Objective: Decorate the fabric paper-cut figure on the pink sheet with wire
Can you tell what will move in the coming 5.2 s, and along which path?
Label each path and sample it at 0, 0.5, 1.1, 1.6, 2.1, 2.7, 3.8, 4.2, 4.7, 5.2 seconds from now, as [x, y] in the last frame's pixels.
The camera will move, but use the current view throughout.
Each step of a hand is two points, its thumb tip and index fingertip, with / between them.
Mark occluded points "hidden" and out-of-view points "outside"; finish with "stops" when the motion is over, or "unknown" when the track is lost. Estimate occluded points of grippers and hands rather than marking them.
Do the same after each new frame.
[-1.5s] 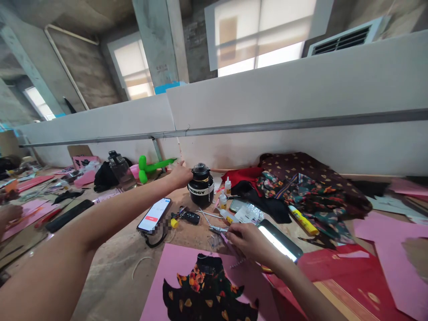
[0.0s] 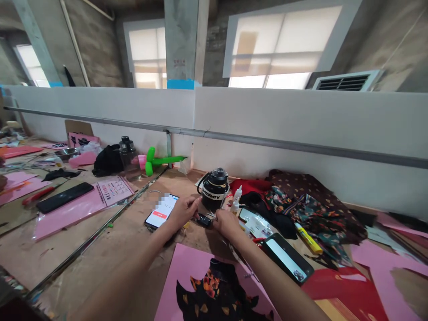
thin silver wire: [207, 214] [220, 213] [225, 220] [227, 219] [227, 232] [238, 233] [219, 200] [233, 193] [236, 281] [240, 255]
left hand: [202, 199]/[197, 212] [219, 213]/[218, 221] [227, 222]/[225, 229] [216, 213]/[214, 223] [204, 221]/[203, 221] [236, 232]/[233, 237] [179, 187]/[181, 185] [172, 185]/[176, 182] [239, 275]/[245, 275] [235, 230]/[243, 250]
right hand: [212, 218]/[213, 213] [224, 222]/[224, 221] [230, 225]/[230, 222] [246, 218]/[246, 215] [265, 216]/[262, 211] [248, 223]/[245, 221] [265, 214]/[268, 229] [296, 208]/[304, 196] [239, 294]/[228, 296] [246, 270]/[238, 274]

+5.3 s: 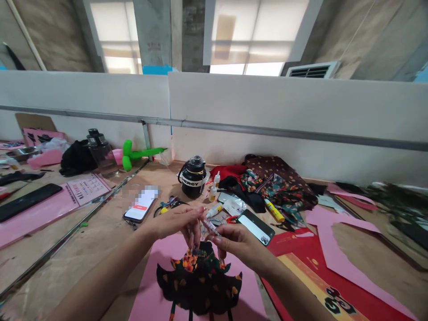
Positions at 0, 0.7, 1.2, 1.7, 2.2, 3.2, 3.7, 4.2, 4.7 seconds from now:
thin silver wire: [209, 227] [208, 215] stops
left hand: [205, 208]/[208, 227] [211, 208]/[208, 224] [211, 207]/[218, 225] [204, 201]/[228, 231] [218, 221]/[217, 235] [219, 224]/[217, 238] [217, 228]/[215, 241] [216, 227]/[219, 237] [215, 228]/[213, 241]
right hand: [213, 238]/[209, 244] [220, 236]/[218, 207] [210, 238]/[209, 215] [207, 237]/[209, 215] [219, 243]/[210, 215] [222, 244]/[211, 219] [221, 246]/[210, 220] [222, 239]/[211, 218] [221, 244]/[209, 220]

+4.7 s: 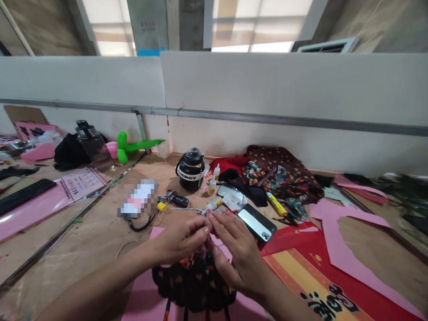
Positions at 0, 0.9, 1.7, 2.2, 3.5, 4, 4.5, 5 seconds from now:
right hand: [217, 245]/[205, 219] [222, 237]/[208, 216] [222, 237]/[207, 215] [217, 243]/[209, 212] [226, 226]/[208, 212] [215, 243]/[207, 216] [228, 227]/[210, 213] [224, 231]/[209, 216]

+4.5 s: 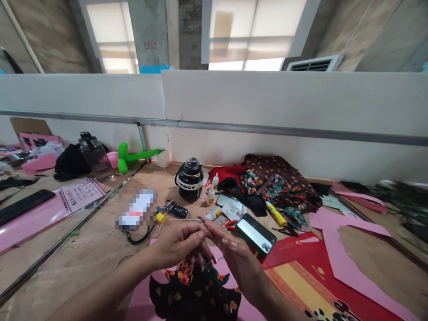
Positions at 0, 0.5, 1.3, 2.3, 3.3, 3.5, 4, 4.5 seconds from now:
left hand: [208, 231]/[208, 246] [208, 232]/[208, 246] [205, 232]/[206, 245] [207, 234]/[209, 246] [208, 235]/[208, 248] [207, 234]/[209, 247] [210, 233]/[211, 248] [209, 241]/[217, 244]
right hand: [226, 238]/[208, 224] [222, 242]/[207, 226] [225, 237]/[206, 225] [227, 233]/[205, 227] [222, 234]/[204, 227] [225, 228]/[208, 222] [211, 253]/[206, 225] [213, 247]/[205, 224]

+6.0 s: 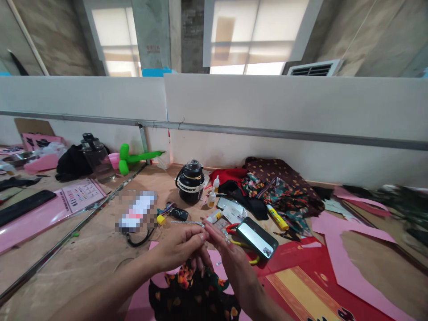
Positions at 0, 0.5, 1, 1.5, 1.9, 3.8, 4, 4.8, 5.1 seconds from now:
thin silver wire: [200, 224] [200, 223] [200, 223] [201, 224] [212, 228] hidden [188, 207] [192, 196] [192, 194]
right hand: [226, 240]/[206, 227] [226, 241]/[207, 227] [225, 242]/[207, 227] [232, 229]/[207, 226] [255, 212]/[230, 209] [226, 201]/[206, 197] [211, 211]/[205, 197] [198, 207]/[195, 199] [192, 204]/[190, 200]

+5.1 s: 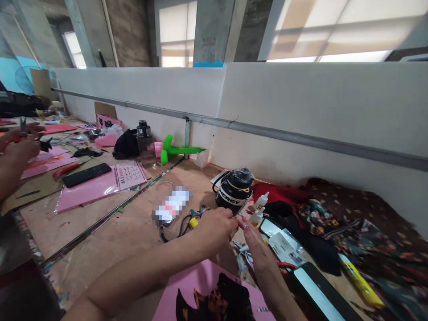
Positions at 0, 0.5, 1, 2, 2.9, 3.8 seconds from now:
thin silver wire: [241, 212] [239, 231] [251, 247] [245, 232] stops
left hand: [236, 229]/[232, 232] [233, 238]/[236, 243] [249, 253]/[253, 250] [249, 245]/[248, 239] [251, 248]/[244, 239] [249, 244]/[244, 236]
right hand: [243, 227]/[235, 217] [248, 222]/[230, 229] [259, 221]/[241, 223] [251, 232]/[250, 232] [256, 229]/[247, 228] [247, 226]/[247, 230]

